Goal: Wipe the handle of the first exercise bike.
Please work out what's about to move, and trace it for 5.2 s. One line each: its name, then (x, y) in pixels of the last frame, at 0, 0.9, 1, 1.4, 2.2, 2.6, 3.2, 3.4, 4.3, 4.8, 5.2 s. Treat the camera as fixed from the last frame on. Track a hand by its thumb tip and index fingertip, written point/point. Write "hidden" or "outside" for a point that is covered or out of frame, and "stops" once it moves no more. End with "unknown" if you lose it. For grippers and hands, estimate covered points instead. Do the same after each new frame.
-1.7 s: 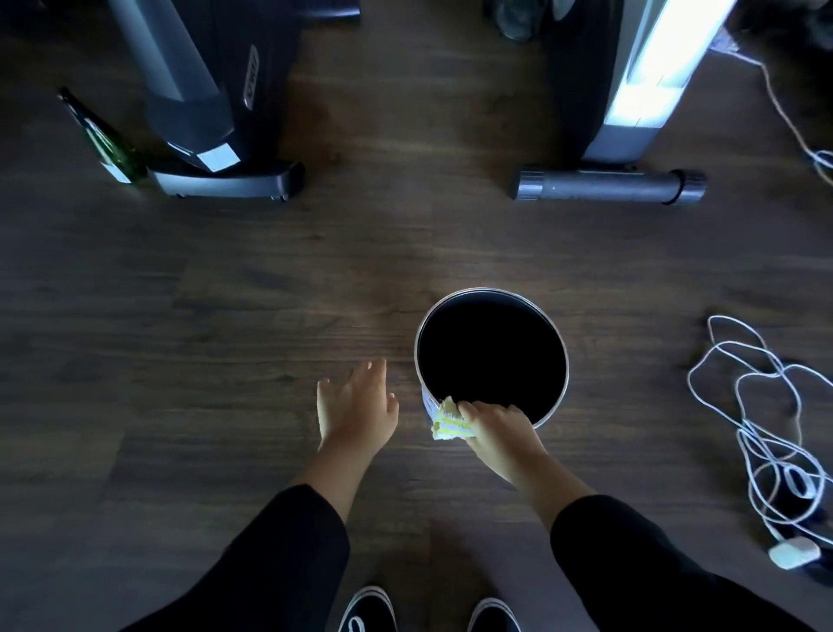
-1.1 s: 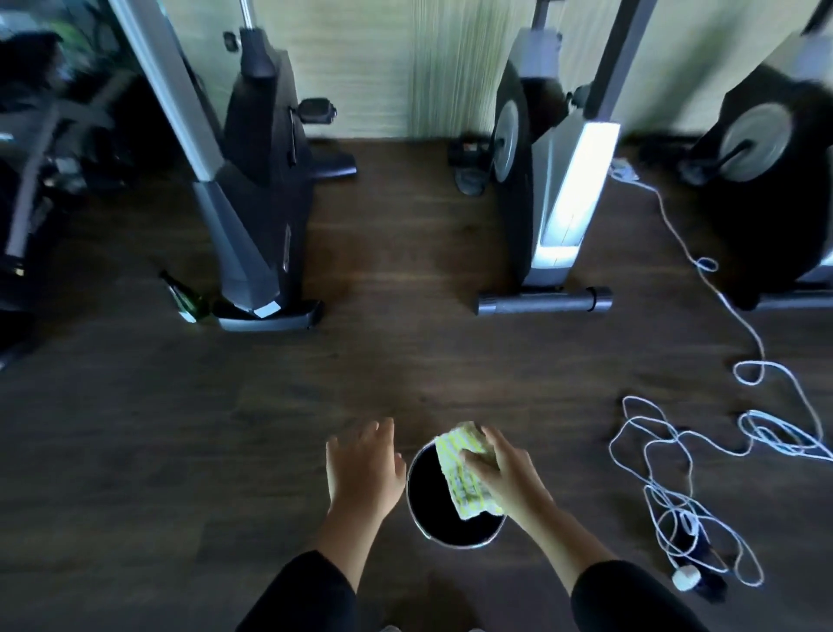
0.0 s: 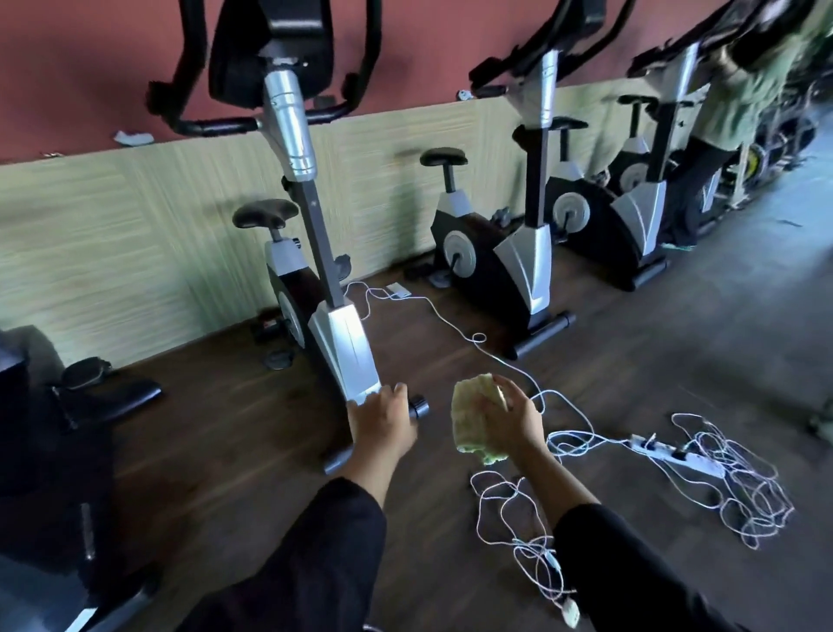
yellow and white striped rag: (478, 417) (435, 243) (428, 230) (412, 177) (392, 130) (392, 101) (389, 13) (382, 8) (382, 14) (386, 18) (373, 18)
left hand: (410, 412)/(401, 390) (390, 241)/(389, 232) (387, 227)/(385, 219) (377, 157)/(369, 146) (365, 120)/(352, 107) (366, 76)/(350, 65) outside outside stops
right hand: (481, 404)/(484, 380) (438, 233)/(440, 224) (432, 220)/(434, 212) (413, 160)/(417, 159) (392, 115)/(390, 110) (395, 88)/(392, 87) (394, 13)/outside (384, 11)/outside (386, 16)/outside (385, 16)/outside (377, 8)/(369, 2)

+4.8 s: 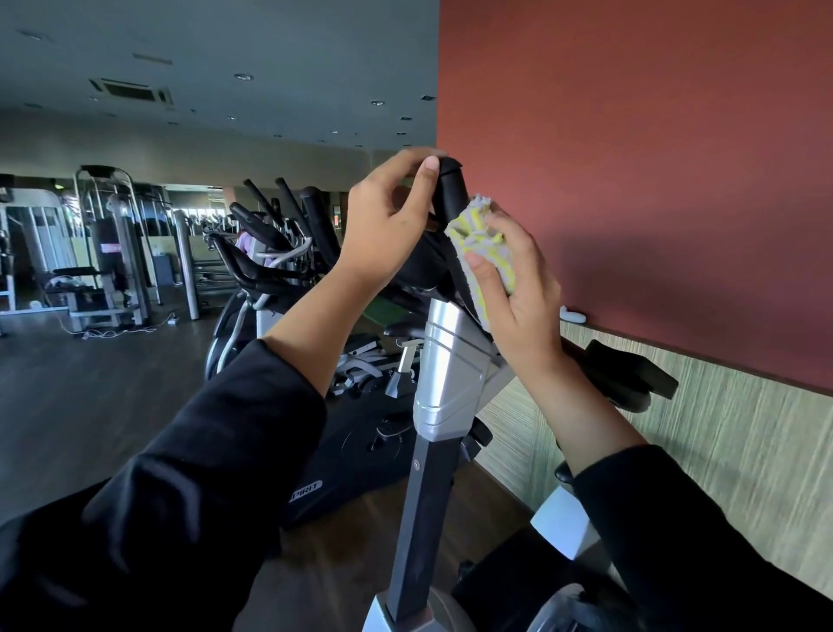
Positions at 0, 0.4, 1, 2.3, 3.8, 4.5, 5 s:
yellow and white striped rag: (482, 253) (494, 249) (491, 252) (473, 232) (488, 272) (507, 300) (532, 315)
left hand: (428, 159)/(443, 161) (430, 160)/(445, 163) (432, 160)/(445, 163) (432, 159)/(445, 156) (441, 190)/(420, 161) (447, 215)/(408, 185) (450, 226)/(405, 196)
right hand: (479, 248)/(496, 209) (505, 231)/(511, 217) (504, 229)/(490, 192) (475, 240)/(483, 191) (484, 282)/(484, 233) (517, 308)/(500, 263) (528, 323)/(509, 280)

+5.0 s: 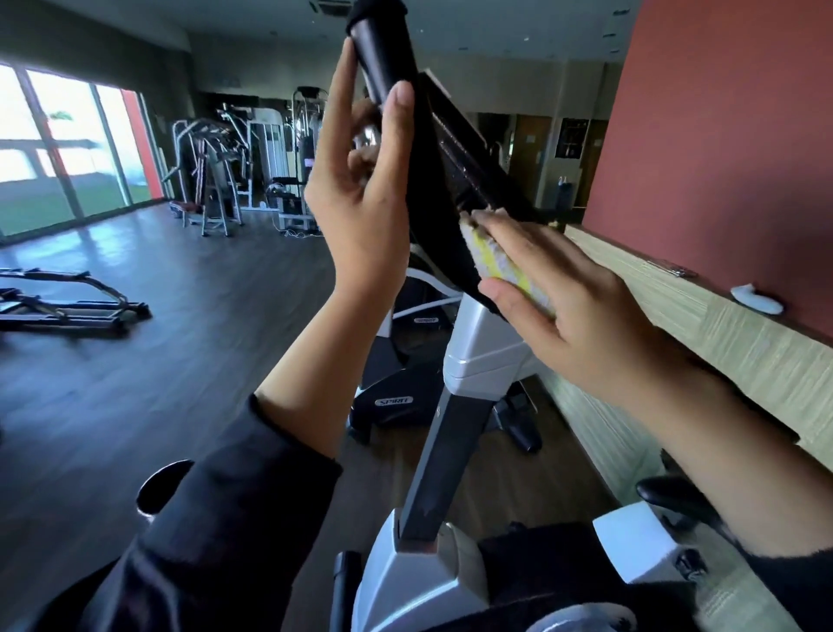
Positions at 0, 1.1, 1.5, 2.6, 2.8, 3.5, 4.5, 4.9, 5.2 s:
yellow and white striped rag: (504, 262) (481, 249) (526, 293) (677, 335) (651, 338) (693, 349) (729, 367) (717, 369) (731, 385)
left hand: (391, 111)/(341, 66) (431, 171)/(363, 136) (419, 179)/(352, 151) (571, 282)/(502, 255) (590, 298)/(515, 270) (665, 340)/(623, 320) (724, 366)/(666, 344) (726, 359)/(682, 330) (686, 366)/(629, 336)
right hand: (488, 272)/(484, 206) (475, 276)/(460, 216) (518, 299)/(483, 243) (699, 338)/(655, 315) (683, 334)/(623, 318) (721, 364)/(666, 328) (754, 387)/(706, 329) (744, 383)/(692, 345) (782, 405)/(687, 365)

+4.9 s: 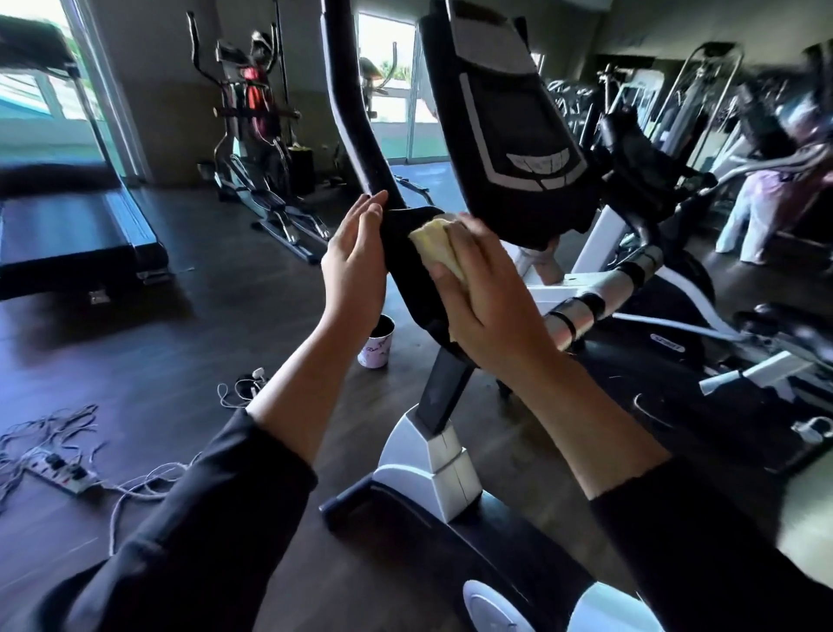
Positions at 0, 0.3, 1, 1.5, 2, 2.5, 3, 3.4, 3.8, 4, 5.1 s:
yellow and white striped rag: (439, 248) (387, 229) (410, 244) (450, 275) (487, 332) (495, 340) (549, 332) (542, 304) (534, 309) (558, 295) (576, 306)
left hand: (382, 203)/(400, 189) (371, 204)/(385, 190) (367, 206)/(384, 191) (409, 211)/(411, 191) (438, 246)/(445, 232) (455, 274)/(455, 251) (496, 292)/(494, 274) (530, 330)/(513, 322) (523, 337)/(504, 331) (521, 341)/(503, 327) (514, 357)/(508, 331)
right hand: (440, 262)/(445, 228) (387, 245)/(406, 224) (409, 245)/(407, 214) (452, 264)/(451, 238) (508, 322)/(499, 311) (509, 319)/(511, 303) (556, 320)/(548, 300) (557, 303)/(540, 290) (549, 309)/(536, 310) (571, 285)/(550, 285) (579, 309)/(570, 302)

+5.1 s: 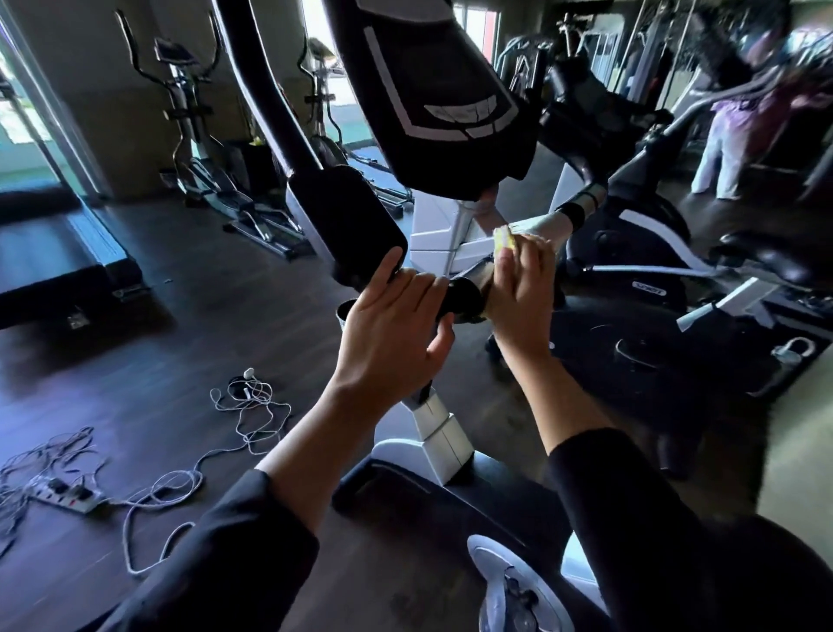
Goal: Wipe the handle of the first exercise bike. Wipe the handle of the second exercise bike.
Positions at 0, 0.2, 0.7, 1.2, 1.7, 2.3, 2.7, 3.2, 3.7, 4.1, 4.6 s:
yellow and white striped rag: (505, 248) (488, 265) (487, 349) (362, 494) (233, 457) (180, 359) (203, 307) (265, 263) (364, 229) (407, 215) (426, 200)
left hand: (442, 303)/(437, 280) (440, 306)/(434, 281) (428, 353)/(419, 301) (303, 551)/(284, 528) (173, 501)/(166, 494) (134, 387)/(134, 384) (166, 313)/(167, 311) (245, 259)/(250, 256) (352, 219)/(358, 216) (404, 208)/(413, 206) (447, 192)/(462, 190)
right hand: (506, 249)/(501, 246) (488, 267)/(485, 251) (491, 314)/(494, 304) (354, 461)/(344, 440) (233, 436)/(221, 423) (181, 342)/(176, 335) (207, 294)/(202, 285) (274, 253)/(276, 243) (373, 218)/(378, 214) (418, 207)/(423, 200) (434, 194)/(438, 185)

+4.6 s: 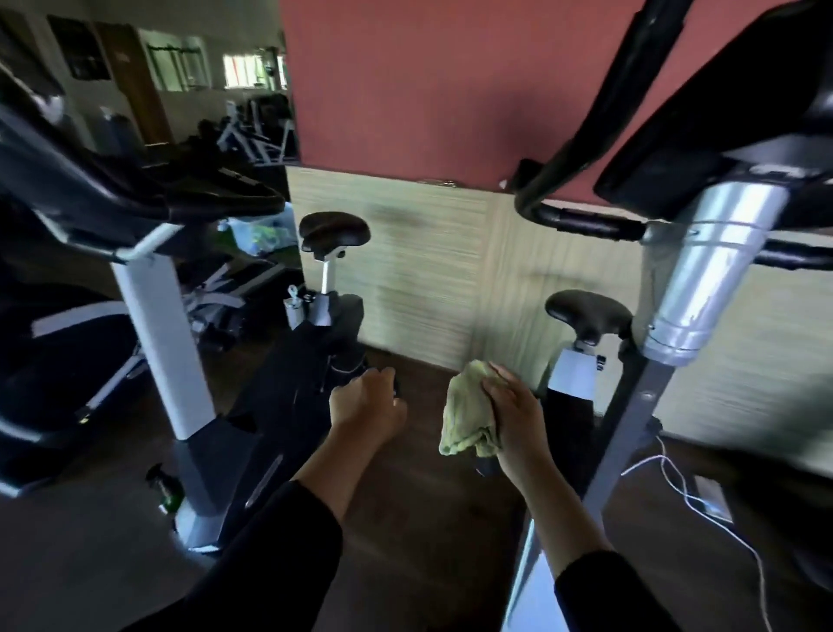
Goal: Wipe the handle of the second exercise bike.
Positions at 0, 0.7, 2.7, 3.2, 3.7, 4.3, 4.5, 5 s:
yellow and white striped rag: (470, 412) (508, 291) hidden (605, 60) (605, 114) (616, 107) (601, 129) (591, 89)
left hand: (400, 392)/(391, 367) (487, 264)/(493, 243) (576, 175)/(601, 182) (556, 155)/(579, 167) (554, 153)/(575, 168) (540, 151)/(571, 129) stops
right hand: (483, 380)/(481, 364) (531, 274)/(531, 257) unknown

